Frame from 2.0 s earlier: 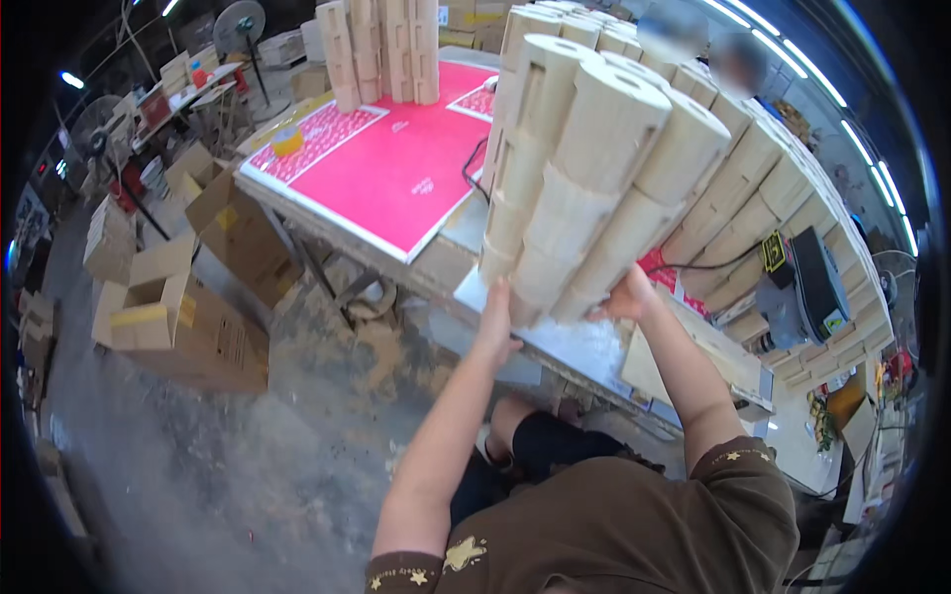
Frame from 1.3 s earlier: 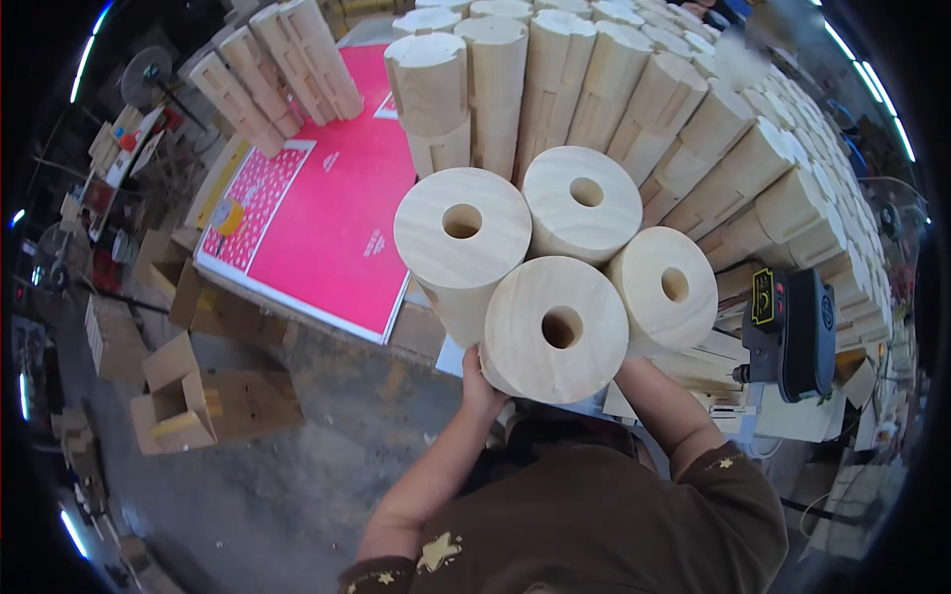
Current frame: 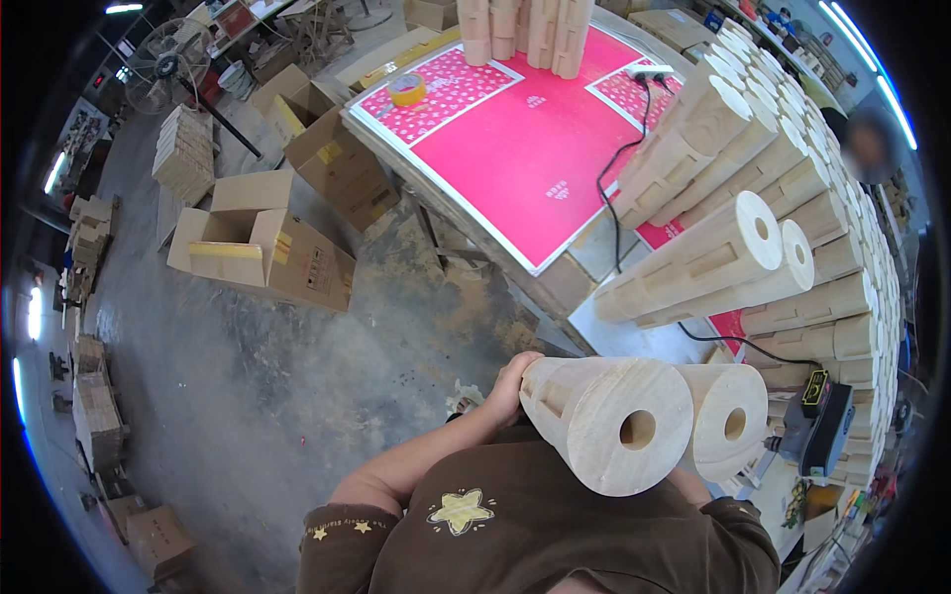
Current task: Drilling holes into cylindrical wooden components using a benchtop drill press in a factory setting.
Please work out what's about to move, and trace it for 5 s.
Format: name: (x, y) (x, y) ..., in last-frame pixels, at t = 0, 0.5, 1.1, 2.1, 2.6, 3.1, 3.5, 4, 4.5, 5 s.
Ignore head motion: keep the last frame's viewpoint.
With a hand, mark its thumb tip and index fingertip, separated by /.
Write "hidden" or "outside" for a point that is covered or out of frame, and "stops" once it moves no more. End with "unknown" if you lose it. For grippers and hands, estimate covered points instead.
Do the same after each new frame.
pair of wooden cylinder stacks: (639, 413) (537, 367) (531, 133) (541, 29) (546, 12) stops
pair of wooden cylinder stacks: (706, 270) (706, 270) (706, 270) (706, 270) (706, 270) (706, 270) (706, 270) (706, 270) (715, 309) (706, 318)
left hand: (530, 356)/(546, 358) (443, 324)/(466, 331) (477, 135)/(492, 150) (512, 51)/(523, 74) (521, 35)/(530, 56) (512, 41)/(524, 57) (501, 59)/(505, 69) (571, 199)/(571, 215) (628, 277)/(625, 295) (627, 272)/(625, 290)
right hand: (643, 422)/(614, 420) (589, 362)/(559, 356) (580, 206)/(554, 201) (573, 76)/(553, 87) (573, 64)/(556, 72) (574, 61)/(556, 68) (558, 94)/(551, 102) (579, 323)/(572, 327) unknown

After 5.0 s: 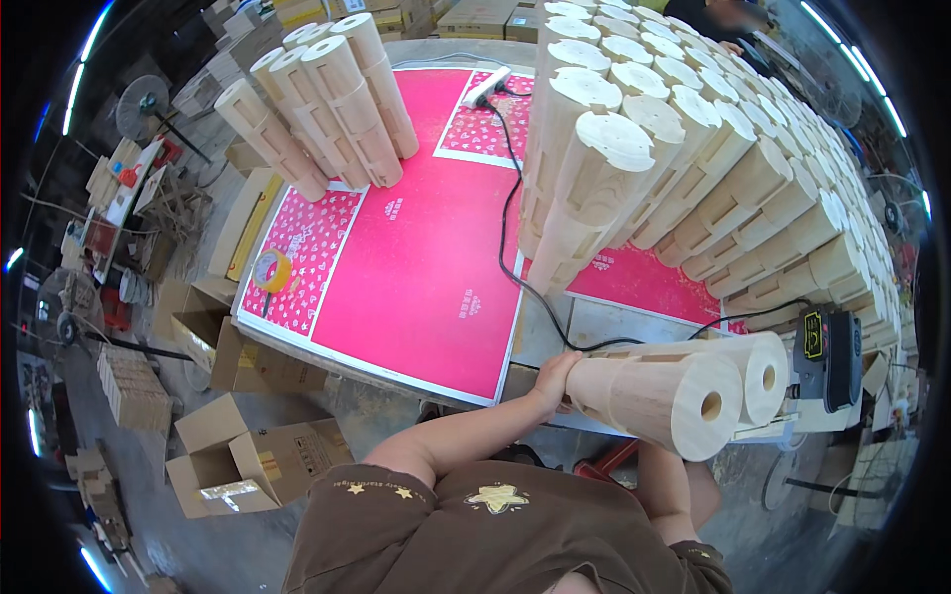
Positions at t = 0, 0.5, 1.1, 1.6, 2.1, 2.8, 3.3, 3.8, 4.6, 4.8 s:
pair of wooden cylinder stacks: (676, 389) (604, 366) (358, 197) (332, 149) (337, 132) (318, 148) stops
left hand: (575, 352)/(583, 359) (494, 339)/(519, 352) (337, 215)/(363, 237) (330, 178)/(352, 206) (331, 159)/(355, 184) (306, 184)/(324, 193) (428, 322)/(431, 308) (496, 407)/(502, 352) (512, 414)/(501, 366) (514, 410)/(506, 370)

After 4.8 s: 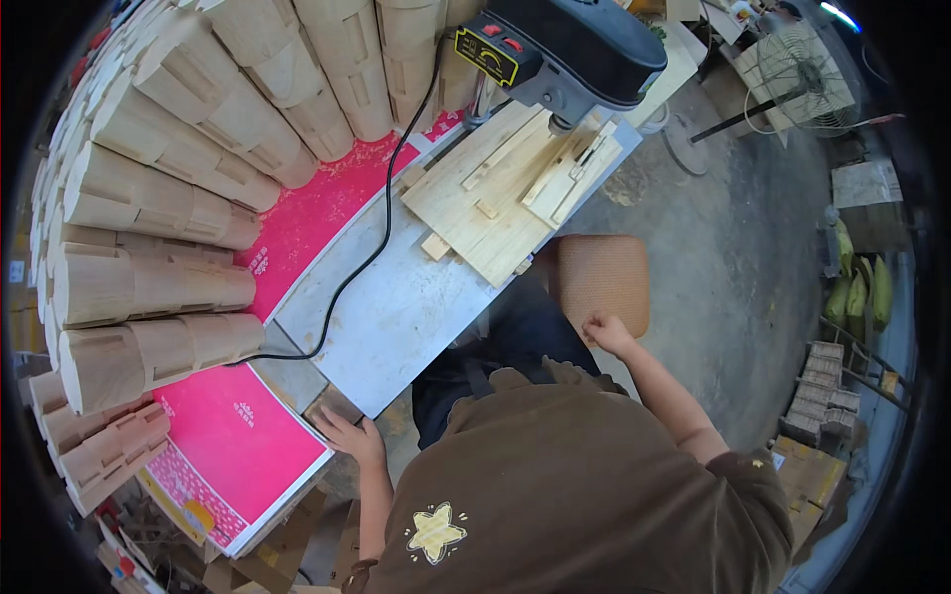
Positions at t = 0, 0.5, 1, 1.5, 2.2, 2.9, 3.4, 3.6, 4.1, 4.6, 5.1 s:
left hand: (365, 415)/(322, 404) (366, 417)/(335, 400) (369, 416)/(339, 399) (424, 331)/(406, 311) (435, 313)/(419, 295) (450, 299)/(423, 279) (452, 304)/(426, 284) (451, 303)/(427, 283) (438, 306)/(419, 290) (428, 304)/(407, 290) (400, 308)/(379, 305)
right hand: (584, 325)/(584, 327) (618, 349)/(620, 350) (610, 315)/(611, 313) (614, 286)/(616, 283) (623, 261)/(626, 263) (653, 295)/(658, 296) (670, 298)/(670, 302) (669, 288)/(670, 292) (677, 204)/(675, 203) (655, 110)/(656, 106) (609, 115)/(607, 107)

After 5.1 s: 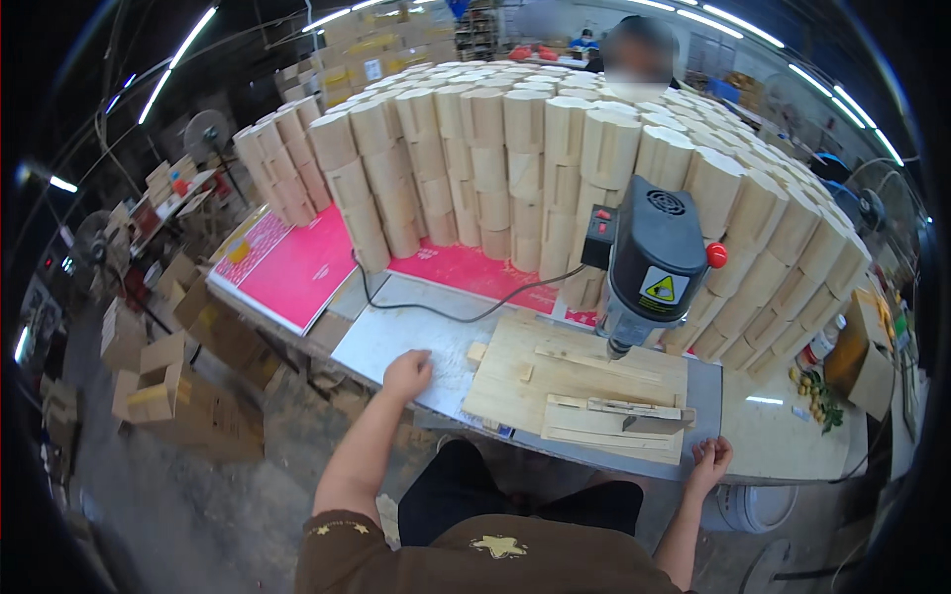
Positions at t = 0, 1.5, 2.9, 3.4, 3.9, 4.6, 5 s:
single stack of wooden cylinders: (358, 211) (354, 199) (403, 220) (418, 228) (445, 236) (446, 235) (451, 266)
grooved wooden cylinder: (334, 140) (333, 142) (387, 161) (399, 164) (430, 159) (435, 153) (426, 151)
left hand: (426, 363)/(423, 347) (384, 249)/(353, 234) (435, 273)/(400, 251) (452, 288)/(418, 266) (473, 302)/(438, 274) (474, 299)/(440, 275) (462, 186)/(391, 164)
right hand: (714, 441)/(720, 436) (737, 474)/(741, 469) (719, 467)/(722, 462) (721, 471)/(723, 466) (724, 475)/(728, 469) (728, 482)/(731, 477) (725, 484)/(728, 480)

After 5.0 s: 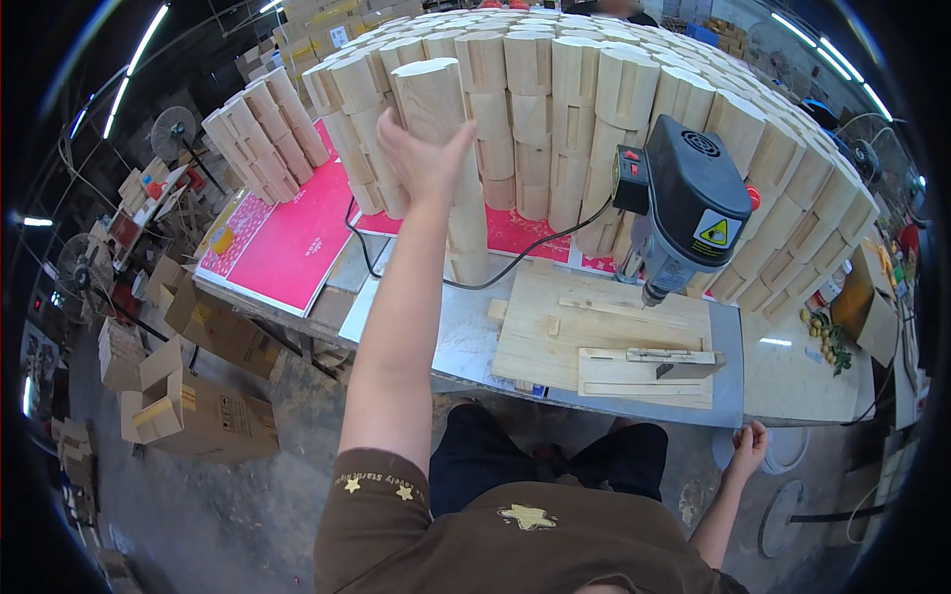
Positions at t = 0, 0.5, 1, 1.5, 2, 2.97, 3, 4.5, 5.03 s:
grooved wooden cylinder: (429, 98) (434, 95) (536, 320) (562, 362) (582, 362) (623, 330) (619, 329) (607, 326) (632, 330)
wooden jig with metal guide: (648, 374) (648, 374) (648, 374) (649, 372) (652, 370) (660, 338) (657, 337) (647, 338) (671, 342)
drill press lever with red knob: (750, 199) (750, 199) (750, 199) (750, 199) (750, 199) (750, 199) (750, 199) (706, 305) (746, 191)
left hand: (471, 132)/(390, 115) (470, 115)/(401, 106) (530, 314)/(518, 289) (573, 349)/(566, 329) (585, 356)/(586, 334) (599, 361)/(593, 319) (593, 359)/(588, 319) (577, 354)/(576, 323) (597, 355)/(598, 326)
right hand: (749, 428)/(751, 424) (747, 423)/(751, 416) (719, 359)/(733, 336) (678, 366)/(683, 347) (681, 371)/(685, 355) (676, 343)/(696, 322) (673, 342)/(692, 320) (690, 327)/(693, 317) (737, 174)/(739, 184)

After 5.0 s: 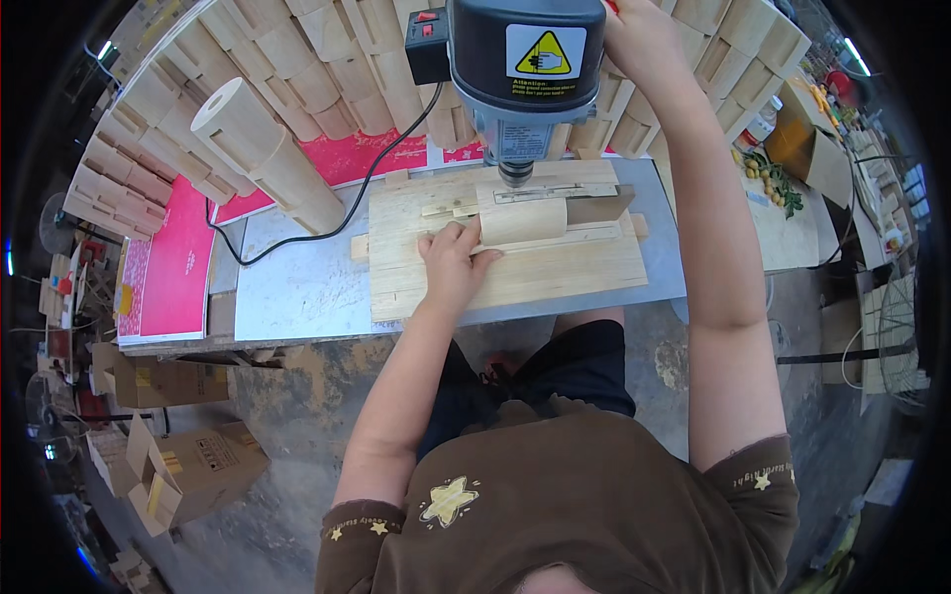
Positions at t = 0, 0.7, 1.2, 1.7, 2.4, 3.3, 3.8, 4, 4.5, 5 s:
grooved wooden cylinder: (522, 215) (517, 216) (516, 214) (521, 211) (386, 333) (514, 259) (490, 216) stops
wooden jig with metal guide: (572, 217) (567, 214) (565, 213) (569, 210) (537, 339) (568, 265) (540, 214) stops
drill press lever with red knob: (611, 12) (602, 165) (639, 118) (633, 70) (622, 17) (622, 17) (622, 17) (622, 17) (624, 55) (598, 165)
left hand: (489, 257)/(479, 224) (491, 257)/(482, 219) (488, 257)/(476, 222) (504, 247)/(486, 218) (343, 318)/(353, 333) (503, 291)/(474, 260) (475, 262)/(453, 220) stops
right hand: outside/(600, 7) (599, 192)/(596, 186) (611, 103)/(618, 89) (604, 141)/(605, 121) (605, 325)/(604, 303) (596, 262)/(598, 243) (568, 206)/(569, 181) (570, 200)/(570, 163) (621, 24)/(614, 34) (591, 194)/(586, 185)

